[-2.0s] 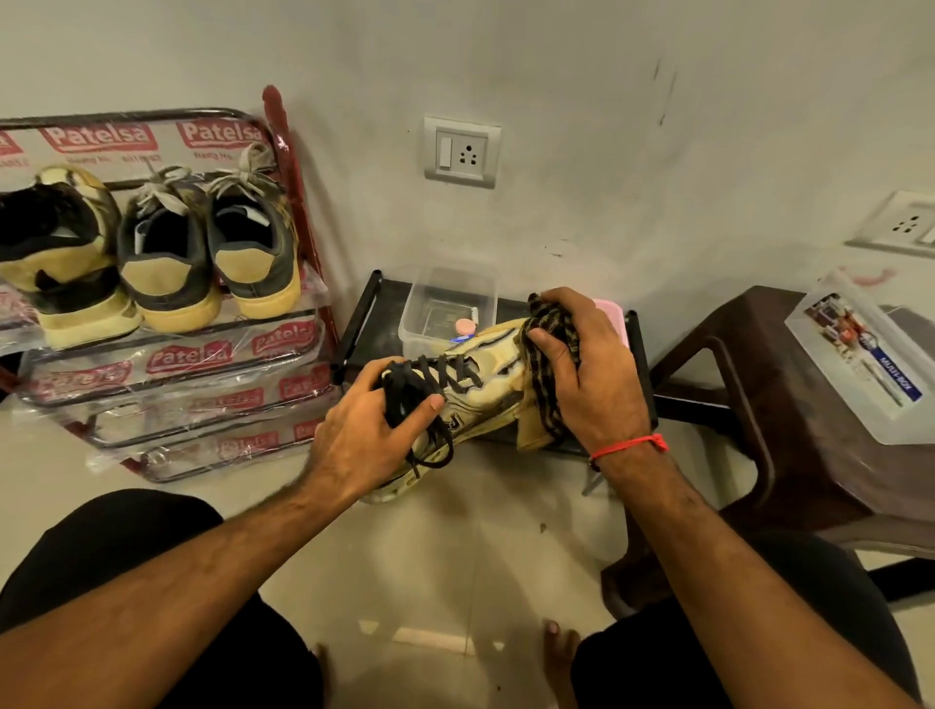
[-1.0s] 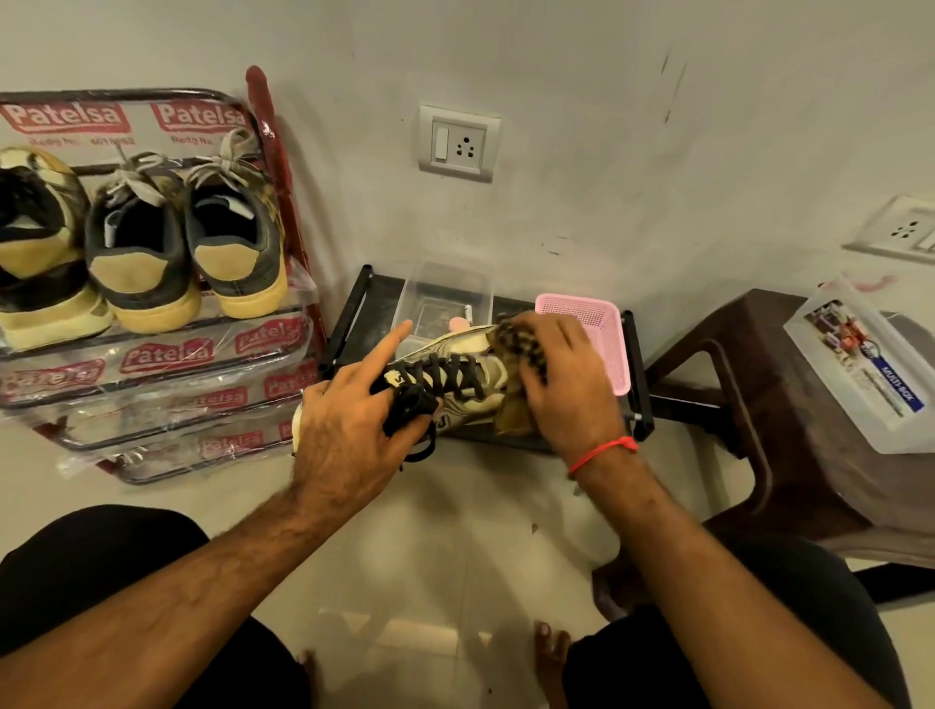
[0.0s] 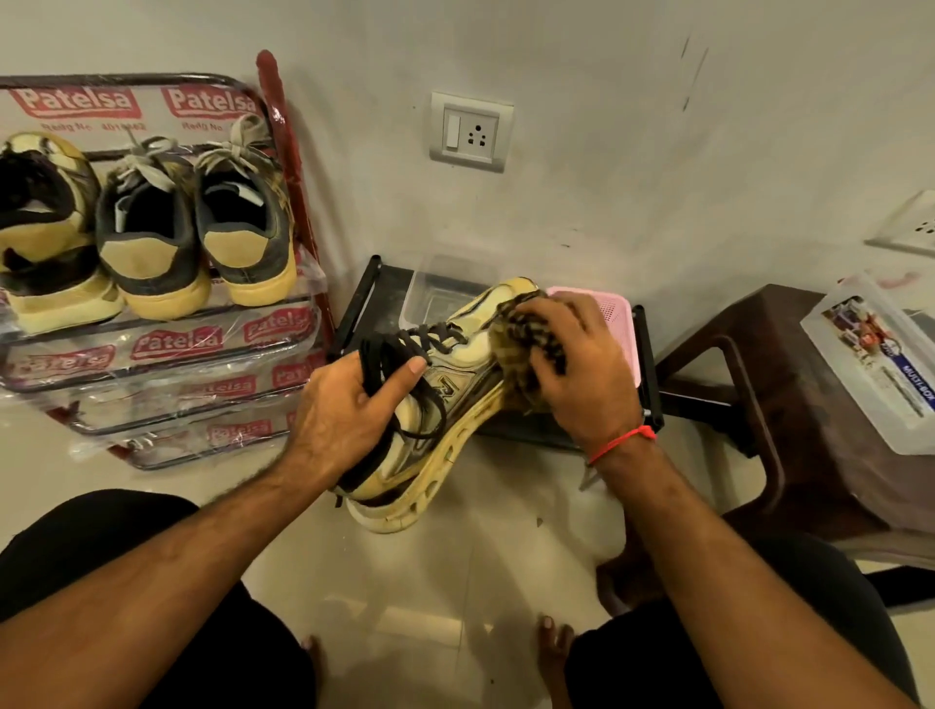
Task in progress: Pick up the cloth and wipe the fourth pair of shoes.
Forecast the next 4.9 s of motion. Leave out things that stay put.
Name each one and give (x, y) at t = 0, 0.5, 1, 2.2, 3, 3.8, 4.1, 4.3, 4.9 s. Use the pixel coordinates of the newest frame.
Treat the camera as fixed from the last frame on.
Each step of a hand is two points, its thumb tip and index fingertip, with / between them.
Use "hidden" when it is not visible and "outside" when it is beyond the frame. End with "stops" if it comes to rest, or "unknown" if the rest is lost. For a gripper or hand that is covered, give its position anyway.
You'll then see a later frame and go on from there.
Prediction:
yellow and grey sneaker with black laces: (438, 401) (419, 428) (430, 435) (411, 408) (394, 405) (460, 370) (435, 411) (401, 414) (389, 467)
black and tan checked cloth: (522, 354) (449, 404) (465, 389) (390, 500) (384, 476) (540, 353) (509, 400) (485, 421) (428, 449)
left hand: (418, 356)/(411, 359) (406, 350)/(400, 395) (402, 345)/(404, 385) (364, 337)/(367, 383) (349, 332)/(353, 378) (461, 409)/(463, 417) (417, 341)/(438, 360) (377, 320)/(390, 377) (408, 339)/(423, 390)
right hand: (528, 353)/(523, 308) (469, 385)/(458, 344) (469, 376)/(465, 340) (374, 506)/(354, 466) (364, 499)/(342, 461) (526, 329)/(532, 304) (478, 358)/(471, 341) (455, 395)/(443, 358) (419, 458)/(392, 436)

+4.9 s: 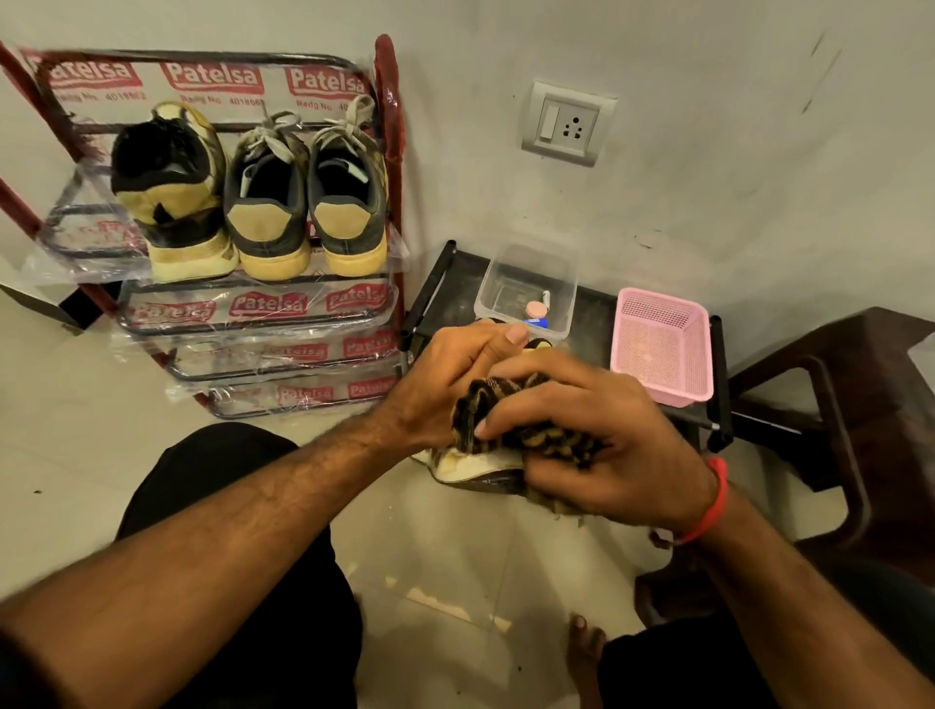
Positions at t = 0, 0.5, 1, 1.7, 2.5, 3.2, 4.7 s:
yellow and grey sneaker with black laces: (475, 439) (507, 417) (497, 419) (500, 398) (493, 436) (474, 376) (441, 388)
black and tan checked cloth: (526, 424) (599, 422) (561, 413) (577, 367) (531, 379) (451, 455) (497, 513)
left hand: (507, 319)/(512, 370) (497, 306)/(511, 355) (509, 318)/(512, 366) (536, 356)/(522, 353) (504, 311)/(504, 343) (428, 267)/(448, 299) (372, 282)/(371, 290)
right hand: (515, 432)/(495, 406) (591, 433)/(566, 435) (568, 424)/(540, 414) (583, 358)/(577, 313) (515, 385)/(523, 345) (445, 483)/(436, 447) (487, 532)/(463, 500)

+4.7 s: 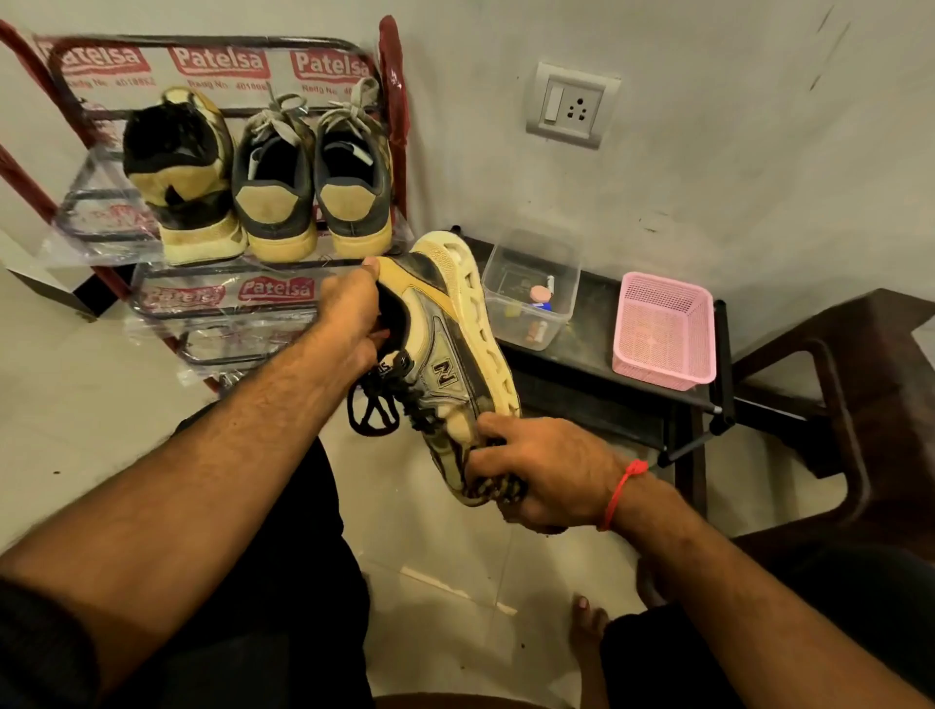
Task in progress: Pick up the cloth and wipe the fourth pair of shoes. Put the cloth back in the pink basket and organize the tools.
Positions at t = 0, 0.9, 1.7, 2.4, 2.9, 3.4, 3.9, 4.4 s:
yellow and grey sneaker with black laces: (446, 365) (420, 396) (150, 282) outside (74, 150) (75, 180) stops
black and tan checked cloth: (500, 485) (529, 387) (404, 317) (329, 290) (344, 287) (422, 308) (547, 358) (568, 362)
left hand: (378, 262)/(377, 271) (424, 342)/(410, 349) (88, 274)/(8, 221) outside (128, 197)/(81, 160) (389, 265)/(373, 257) (480, 339)/(479, 329) (563, 397)/(560, 333)
right hand: (490, 503)/(467, 472) (517, 371)/(515, 340) (403, 301)/(410, 259) (336, 302)/(350, 250) (353, 302)/(362, 249) (433, 325)/(441, 256) (606, 349)/(602, 339) (600, 363)/(585, 328)

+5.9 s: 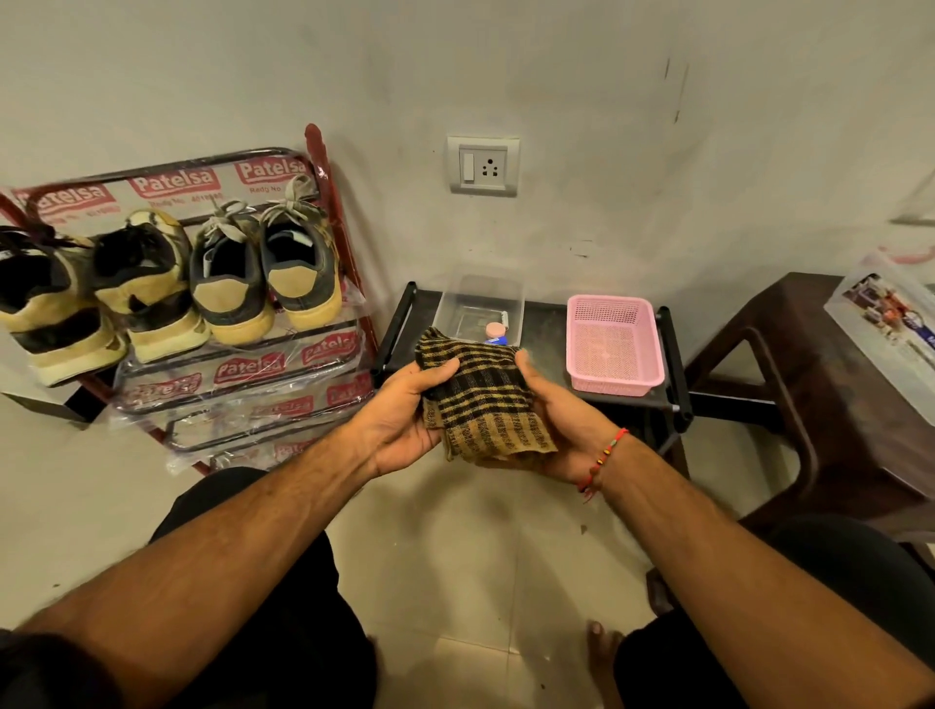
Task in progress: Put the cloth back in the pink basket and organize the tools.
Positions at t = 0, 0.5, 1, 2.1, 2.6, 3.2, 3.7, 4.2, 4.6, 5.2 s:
black and tan checked cloth: (482, 398) (471, 404) (466, 422) (488, 366) (497, 420) (496, 362) (478, 421) (475, 410) (502, 413) (614, 288)
left hand: (459, 370)/(475, 364) (466, 374)/(480, 372) (462, 368)/(485, 367) (375, 321)/(389, 310) (485, 354)/(515, 354) (387, 327)/(392, 335) (476, 365)/(476, 367) (466, 364)/(475, 351) (490, 376)/(495, 360) (591, 273)/(587, 259)
right hand: (508, 362)/(483, 392) (478, 366)/(498, 342) (475, 372)/(465, 373) (580, 308)/(577, 313) (491, 324)/(492, 321) (576, 304)/(578, 315) (499, 353)/(494, 357) (503, 381)/(500, 330) (549, 369)/(544, 372) (659, 266)/(653, 256)

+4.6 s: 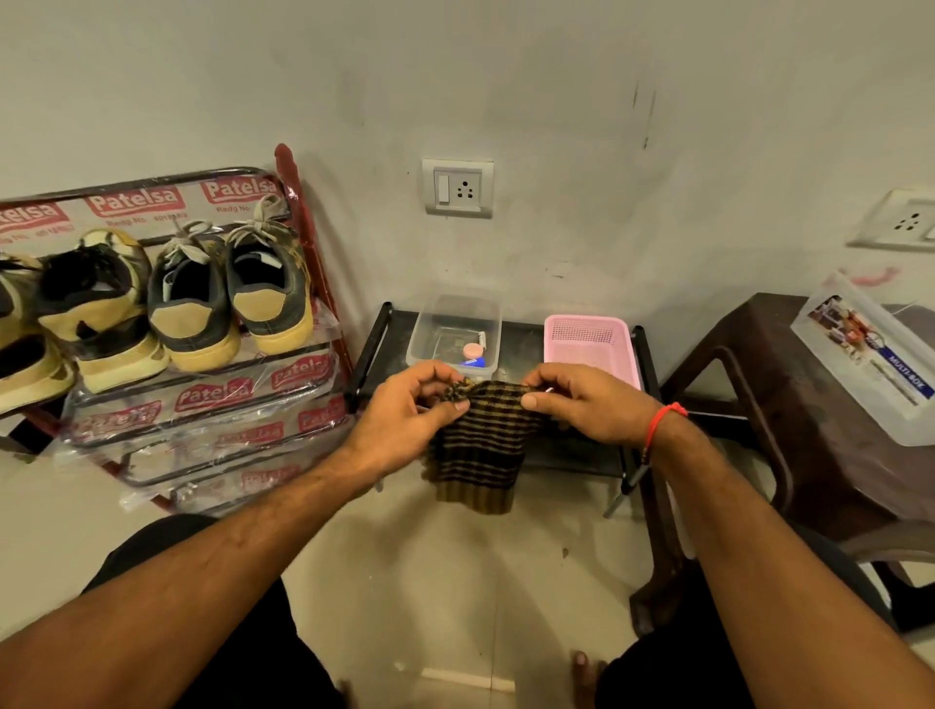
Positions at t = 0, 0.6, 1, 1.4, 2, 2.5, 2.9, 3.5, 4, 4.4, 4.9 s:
black and tan checked cloth: (479, 441) (589, 310) (590, 356) (581, 332) (566, 364) stops
pink plastic basket: (590, 352) (590, 352) (590, 352) (590, 352) (586, 361) (566, 365) stops
left hand: (466, 404)/(471, 388) (566, 296)/(562, 282) (567, 330)/(561, 320) (550, 363)/(552, 348) (559, 393)/(547, 371) (531, 407)/(532, 376) (496, 419)/(499, 387) (538, 426)/(542, 409) (615, 444)/(611, 403) (760, 505)/(757, 469) (806, 537)/(799, 505)
right hand: (526, 395)/(521, 398) (633, 288)/(626, 279) (622, 320)/(620, 314) (618, 348)/(611, 343) (615, 391)/(623, 380) (602, 397)/(603, 388) (596, 396)/(607, 364) (626, 486)/(637, 433) (689, 450)/(681, 427) outside outside

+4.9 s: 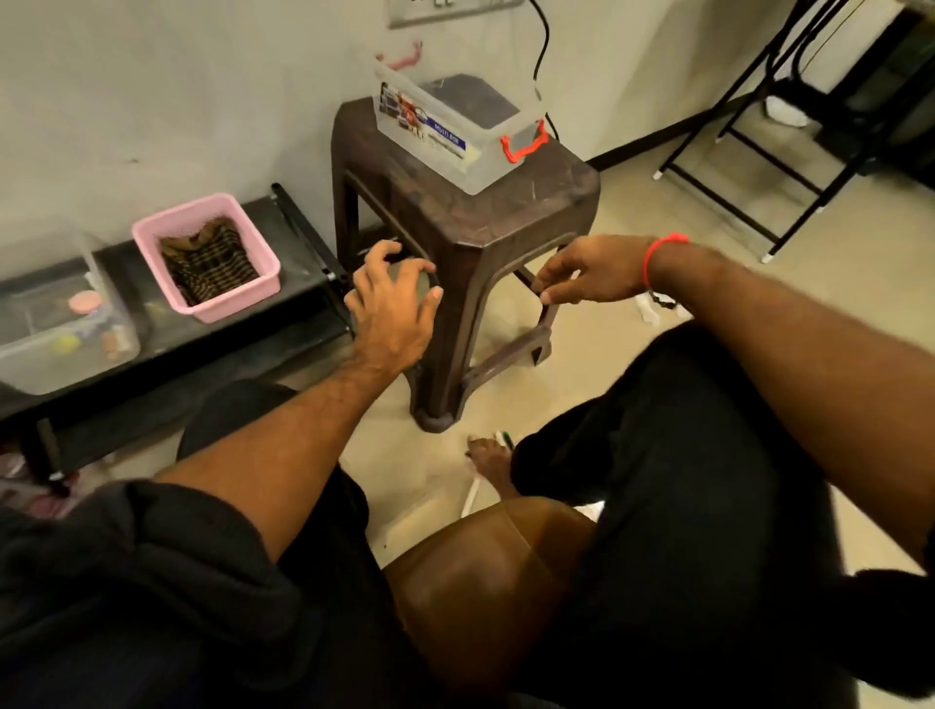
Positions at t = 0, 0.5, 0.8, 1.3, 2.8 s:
white marker with black cap: (472, 497) (472, 497) (472, 497) (471, 496) (483, 262)
thin black pen: hidden (496, 460) (496, 460) (490, 459) (568, 311)
left hand: (437, 297)/(426, 276) (473, 395)/(464, 383) (475, 460)/(466, 450) (476, 502)/(454, 487) (476, 280)/(472, 263)
right hand: (545, 298)/(538, 295) (531, 385)/(523, 386) (527, 425)/(517, 427) (515, 466)/(507, 455) (570, 332)/(566, 326)

